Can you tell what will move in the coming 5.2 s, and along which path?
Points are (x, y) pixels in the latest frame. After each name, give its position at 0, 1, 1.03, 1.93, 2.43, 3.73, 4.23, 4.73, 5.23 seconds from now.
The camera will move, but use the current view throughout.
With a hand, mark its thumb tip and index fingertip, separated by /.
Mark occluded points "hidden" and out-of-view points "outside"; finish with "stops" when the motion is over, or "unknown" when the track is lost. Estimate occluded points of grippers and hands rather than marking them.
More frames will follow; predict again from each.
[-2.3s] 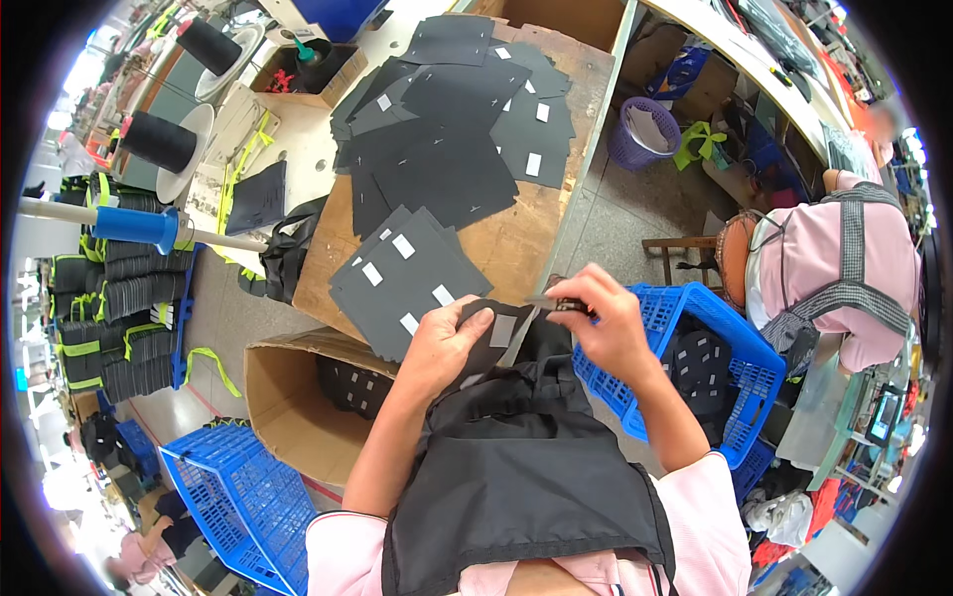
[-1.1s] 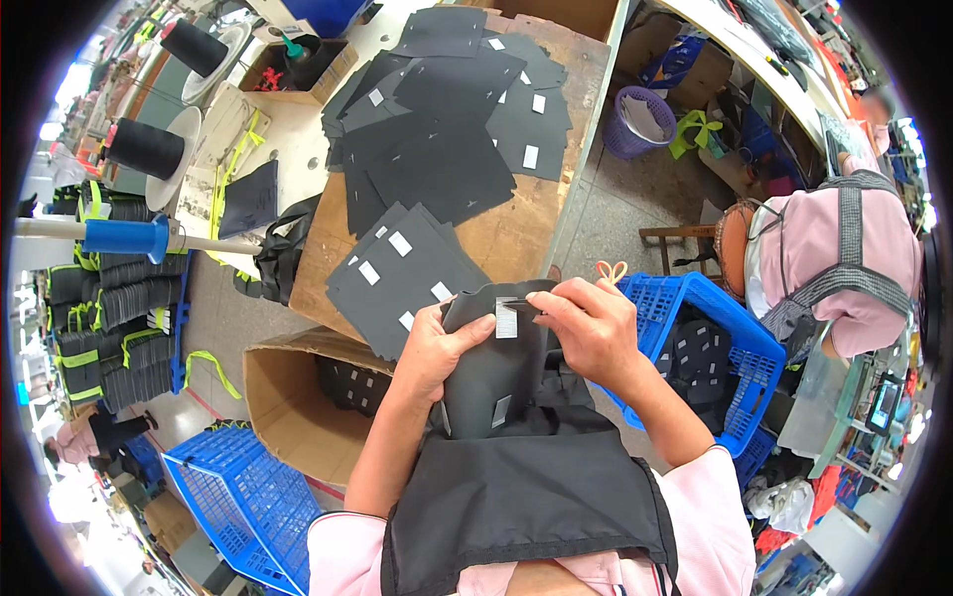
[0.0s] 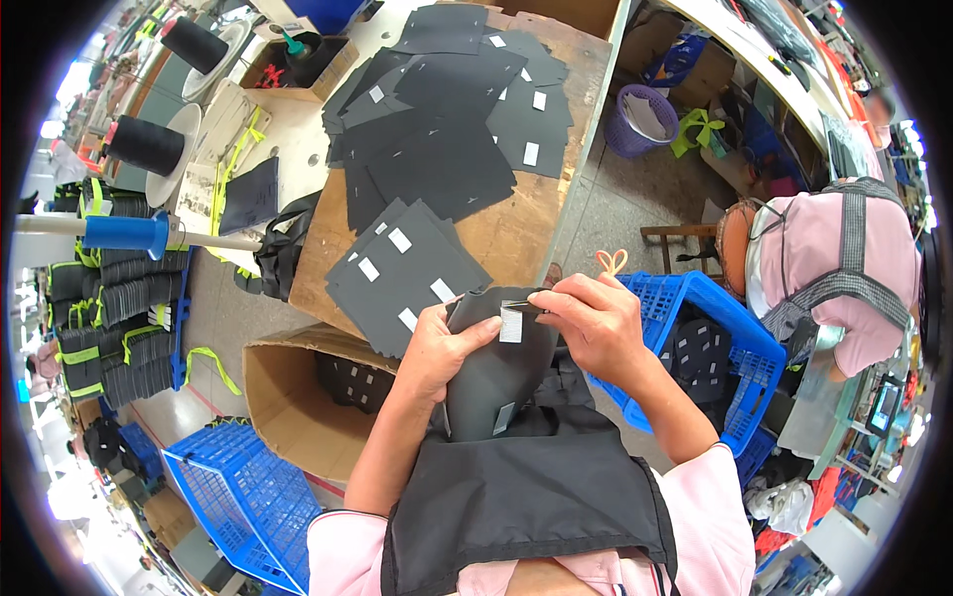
thread snips with orange loop: (533, 307) (566, 306) (574, 298) (573, 314) (552, 319) (539, 317) (570, 303) (547, 291) (492, 167)
black fabric panel with gray patches: (494, 361) (479, 282) (484, 274) (514, 344) (495, 356) (515, 355) (495, 332) (425, 290) (443, 292)
left hand: (499, 319)/(504, 308) (428, 282)/(405, 258) (423, 289)/(392, 260) (515, 304)/(513, 288) (506, 325)/(507, 309) (500, 318)/(498, 312) (478, 306)/(475, 294) (392, 274)/(371, 259) (425, 303)/(395, 265)
right hand: (550, 320)/(542, 298) (542, 321)/(540, 327) (544, 311)/(546, 313) (561, 325)/(582, 297) (549, 329)/(556, 308) (546, 329)/(549, 305) (562, 311)/(566, 293) (534, 302)/(540, 284) (492, 171)/(511, 160)

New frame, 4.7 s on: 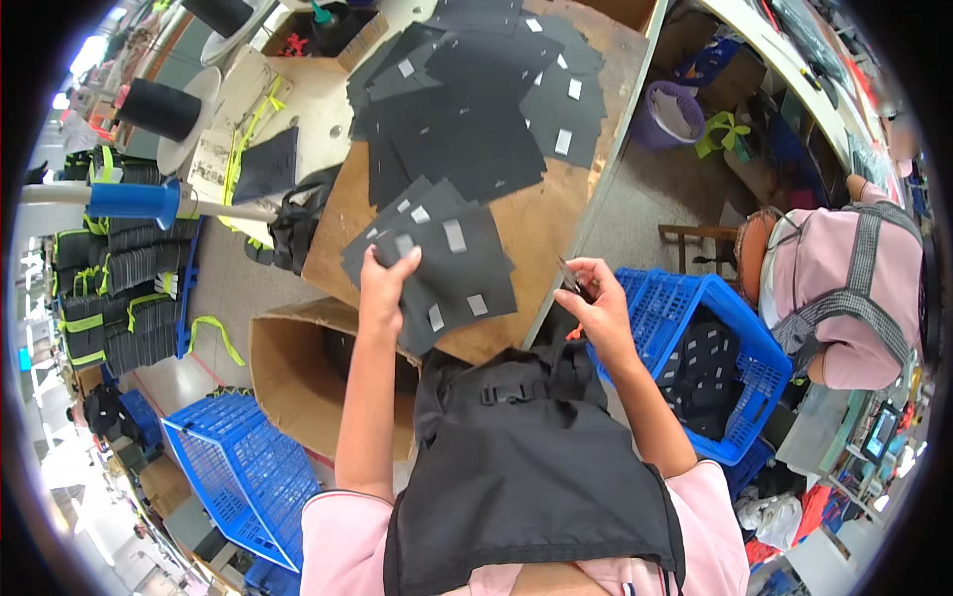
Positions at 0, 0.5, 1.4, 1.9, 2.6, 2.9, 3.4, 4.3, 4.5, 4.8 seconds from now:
thread snips with orange loop: (575, 283) (525, 152) (576, 257) (582, 277) (549, 296) (561, 307) (572, 307) (582, 296) (570, 296) (565, 297)
black fabric panel with gray patches: (469, 150) (467, 152) (515, 289) (525, 326) (510, 340) (507, 340) (522, 335) (527, 337) (528, 339) (520, 340)
left hand: (418, 253)/(395, 235) (447, 284)/(420, 243) (510, 278)/(508, 257) (523, 321)/(520, 295) (509, 283)/(517, 278) (510, 283)/(514, 284) (515, 278)/(521, 281) (522, 286)/(527, 282) (523, 286)/(526, 286) (526, 294)/(527, 294)
right hand: (561, 293)/(568, 276) (525, 156)/(545, 147) (560, 260)/(557, 202) (553, 287)/(567, 286) (561, 307)/(564, 287) (565, 318)/(573, 300) (565, 313)/(575, 294) (556, 306)/(574, 282) (549, 304)/(562, 284) (549, 290)/(563, 281)

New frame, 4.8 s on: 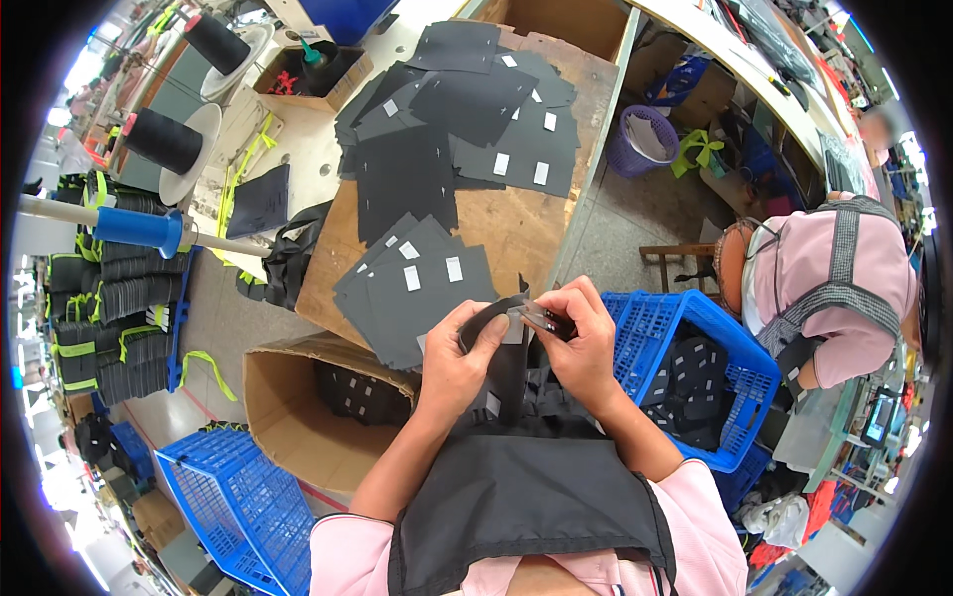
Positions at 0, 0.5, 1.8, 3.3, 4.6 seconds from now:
thread snips with orange loop: (542, 319) (565, 370) (562, 315) (547, 325) (574, 297)
black fabric panel with gray patches: (502, 361) (502, 353) (518, 371) (509, 365) (482, 354)
left hand: (505, 318)/(507, 319) (500, 312)/(501, 311) (511, 325)/(508, 314) (504, 322)/(507, 294) (512, 329)/(508, 307)
right hand: (527, 314)/(539, 304) (532, 395)/(541, 381) (536, 334)/(546, 317) (555, 332)/(559, 313) (557, 309)/(575, 275)

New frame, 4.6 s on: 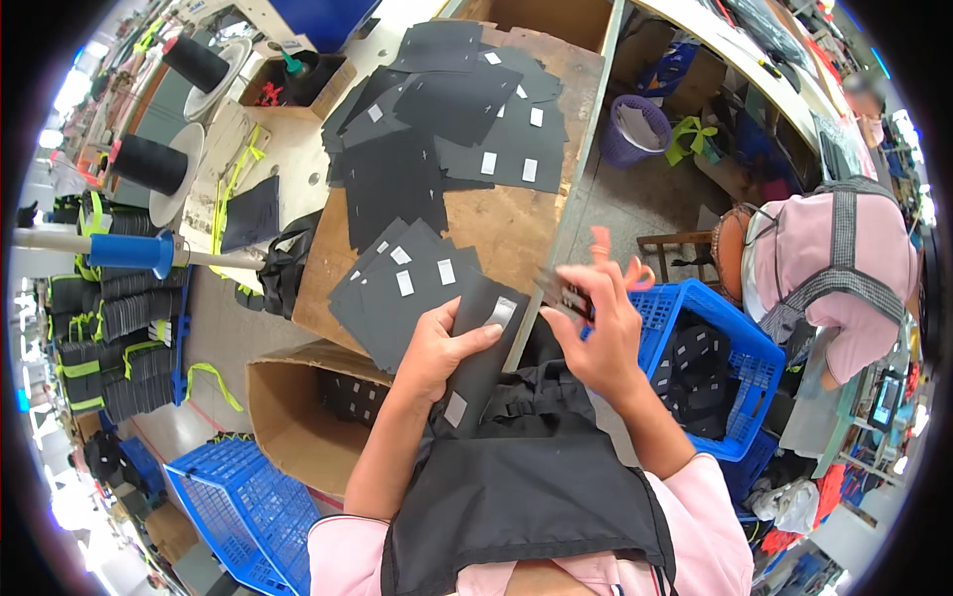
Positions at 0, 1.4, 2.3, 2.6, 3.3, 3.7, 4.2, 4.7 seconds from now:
thread snips with orange loop: (566, 297) (557, 318) (532, 328) (524, 328) (456, 181) (414, 155) (520, 244) (539, 296)
black fabric panel with gray patches: (476, 358) (488, 358) (487, 360) (478, 360) (425, 290) (426, 303) stops
black fabric panel with gray patches: (393, 186) (393, 186) (393, 186) (393, 186) (393, 186) (393, 186) (393, 186) (410, 170)
left hand: (505, 331)/(500, 308) (500, 331)/(501, 312) (483, 319)/(469, 307) (483, 323)/(465, 307) (437, 309)/(411, 278) (423, 308)/(396, 279) (437, 206)/(400, 195) (425, 208)/(403, 179)
right hand: (549, 308)/(565, 273) (539, 327)/(540, 303) (534, 341)/(537, 314) (535, 339)/(533, 319) (447, 177)/(463, 168) (412, 159)/(421, 153) (521, 248)/(520, 243) (525, 295)/(525, 295)

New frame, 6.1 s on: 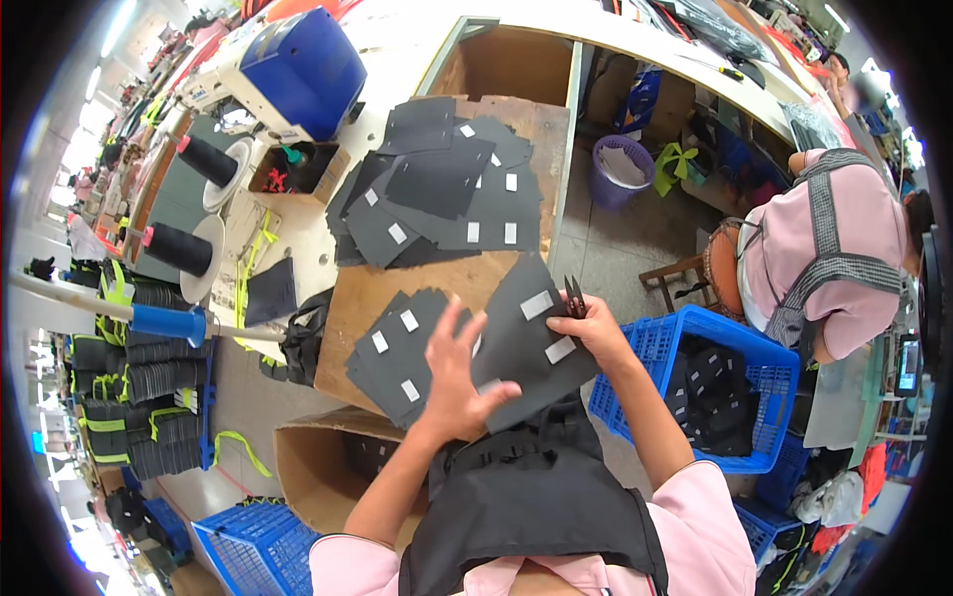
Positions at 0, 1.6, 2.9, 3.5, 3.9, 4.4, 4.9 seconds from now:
thread snips with orange loop: (575, 299) (549, 348) (522, 375) (528, 374) (564, 358) (531, 354) (517, 374)
black fabric panel with gray patches: (527, 340) (502, 407) (496, 404) (491, 398) (476, 358) (507, 394) (481, 403)
left hand: (518, 383)/(479, 318) (502, 384)/(503, 376) (490, 361)/(483, 355) (480, 359)/(473, 349) (436, 349)/(435, 340) (510, 395)/(500, 360) (498, 379)/(493, 365)
right hand: (548, 324)/(542, 305) (540, 365)/(533, 348) (531, 389)/(533, 366) (535, 381)/(534, 365) (539, 369)/(541, 356) (513, 377)/(513, 363) (528, 386)/(525, 364)

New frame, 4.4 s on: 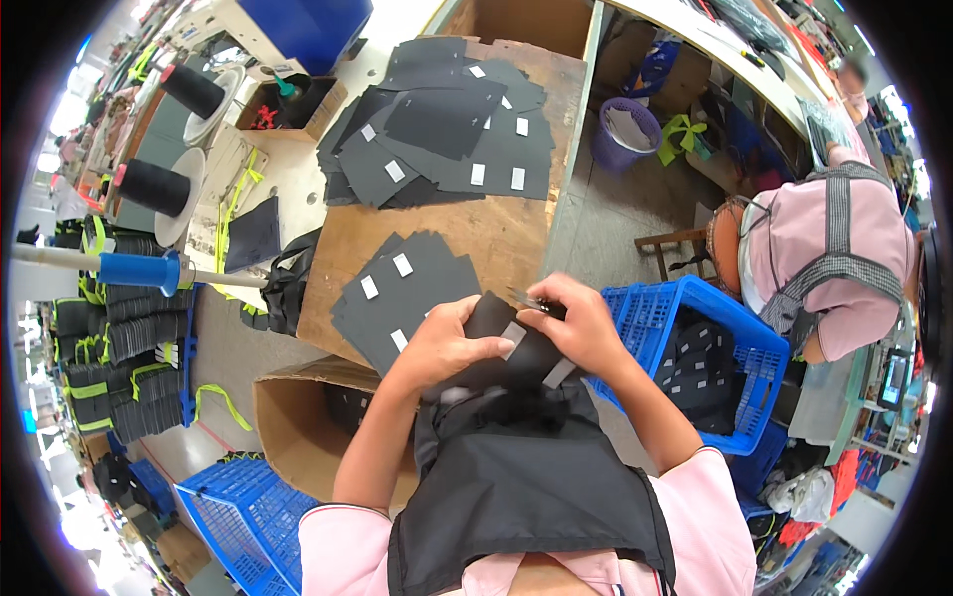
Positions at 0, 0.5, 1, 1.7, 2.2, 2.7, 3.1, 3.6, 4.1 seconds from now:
thread snips with orange loop: (539, 305) (524, 327) (530, 332) (547, 330) (563, 318) (557, 322) (551, 324) (535, 331) (534, 341)
black fabric panel with gray patches: (515, 349) (487, 360) (493, 363) (495, 364) (511, 362) (503, 351) (507, 351) (508, 351) (511, 365)
left hand: (516, 349)/(504, 311) (503, 331)/(497, 315) (510, 336)/(501, 316) (507, 333)/(497, 316) (500, 333)/(497, 326) (500, 326)/(492, 304) (507, 326)/(490, 296) (508, 322)/(486, 291) (513, 337)/(495, 294)
right hand: (518, 330)/(518, 315) (534, 341)/(534, 316) (526, 342)/(530, 316) (539, 336)/(544, 315) (550, 333)/(553, 314) (549, 330)/(553, 304) (546, 332)/(548, 308) (529, 339)/(534, 315) (526, 332)/(518, 317)

